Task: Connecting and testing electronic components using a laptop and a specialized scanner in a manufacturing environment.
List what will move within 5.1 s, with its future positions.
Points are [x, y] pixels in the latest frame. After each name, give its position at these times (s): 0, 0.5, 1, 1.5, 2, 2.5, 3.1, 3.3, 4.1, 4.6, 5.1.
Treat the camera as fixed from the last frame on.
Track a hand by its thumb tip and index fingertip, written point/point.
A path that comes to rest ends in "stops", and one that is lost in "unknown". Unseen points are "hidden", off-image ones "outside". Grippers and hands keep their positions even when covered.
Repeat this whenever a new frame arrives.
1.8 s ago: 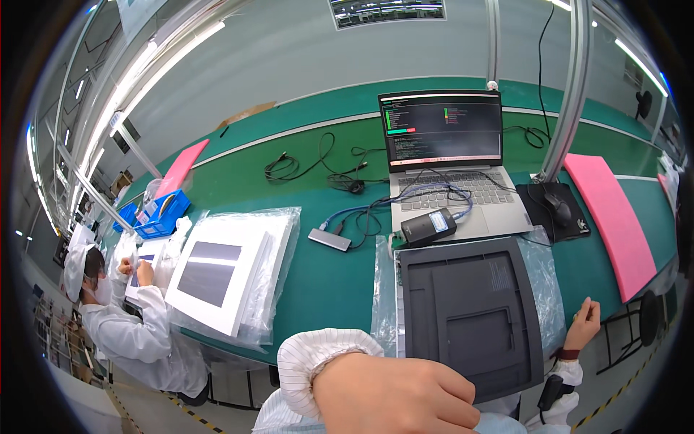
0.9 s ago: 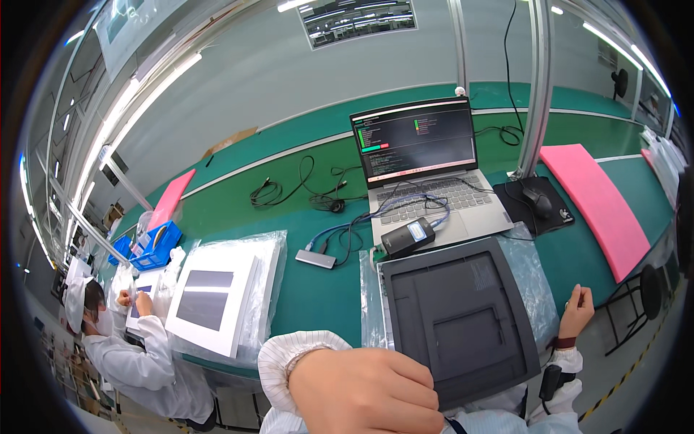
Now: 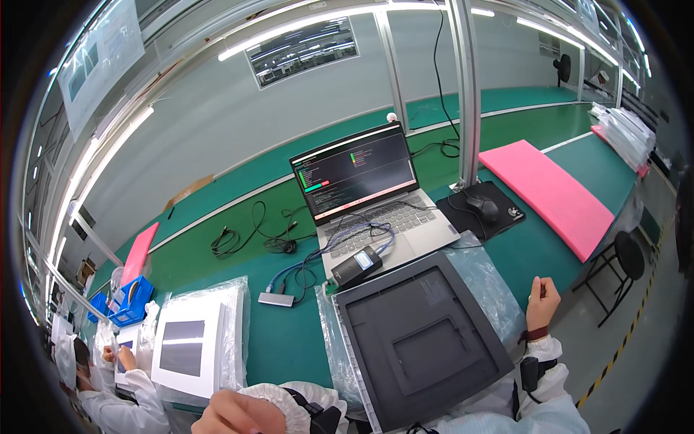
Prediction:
left hand: outside outside outside outside outside outside [328, 365]/[333, 364] [327, 368]/[331, 367] [312, 375]/[313, 370] [307, 391]/[308, 386] [303, 385]/[302, 383]
right hand: [538, 277]/[537, 290] [538, 278]/[537, 290] [540, 276]/[539, 289] [537, 277]/[537, 288] [529, 280]/[528, 289] [528, 284]/[528, 292] [525, 287]/[527, 295] [527, 288]/[529, 296] [533, 272]/[534, 271] [533, 295]/[534, 289] [525, 300]/[527, 291]

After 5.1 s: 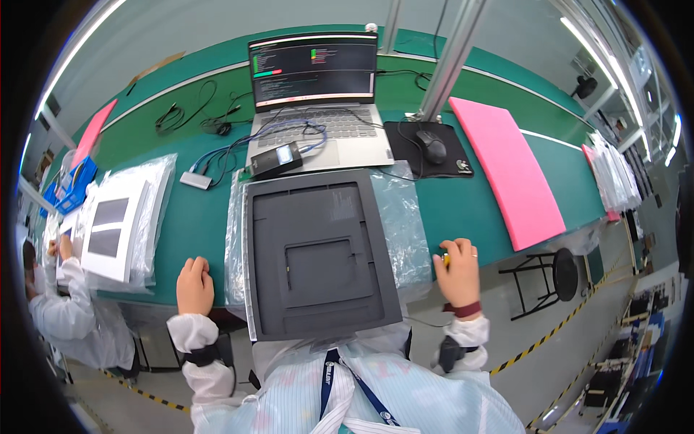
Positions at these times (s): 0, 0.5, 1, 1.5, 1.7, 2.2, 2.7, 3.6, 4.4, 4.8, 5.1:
left hand: [204, 274]/[203, 271] [208, 264]/[207, 262] [211, 265]/[210, 263] [198, 263]/[192, 265] [192, 255]/[187, 258] [189, 261]/[183, 266] [186, 266]/[180, 271] [128, 359]/[115, 354] [227, 274]/[208, 282] [233, 355]/[226, 363] [209, 326]/[203, 331]
right hand: [443, 258]/[448, 250] [460, 235]/[462, 237] [453, 236]/[458, 237] [462, 228]/[462, 227] [470, 220]/[471, 224] [427, 230]/[435, 241] [410, 260]/[422, 260] [523, 402]/[520, 379] [471, 331]/[470, 337] [464, 263]/[470, 279] [497, 254]/[500, 279]

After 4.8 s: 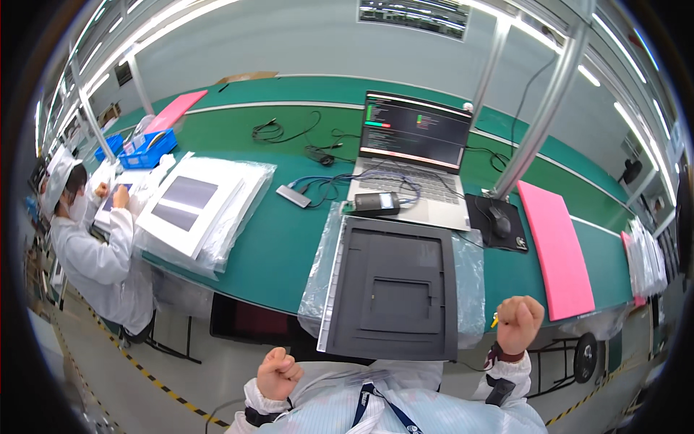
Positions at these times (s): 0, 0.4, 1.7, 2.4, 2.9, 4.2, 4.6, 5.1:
left hand: [287, 361]/[274, 366] [280, 326]/[267, 330] [315, 194]/[303, 200] [303, 187]/[299, 195] stops
right hand: [521, 307]/[520, 323] [541, 308]/[540, 330] [519, 304]/[511, 320] [521, 302]/[514, 318] [500, 269]/[498, 270] [504, 271]/[504, 270] [495, 271]/[499, 274] [493, 268]/[498, 273]

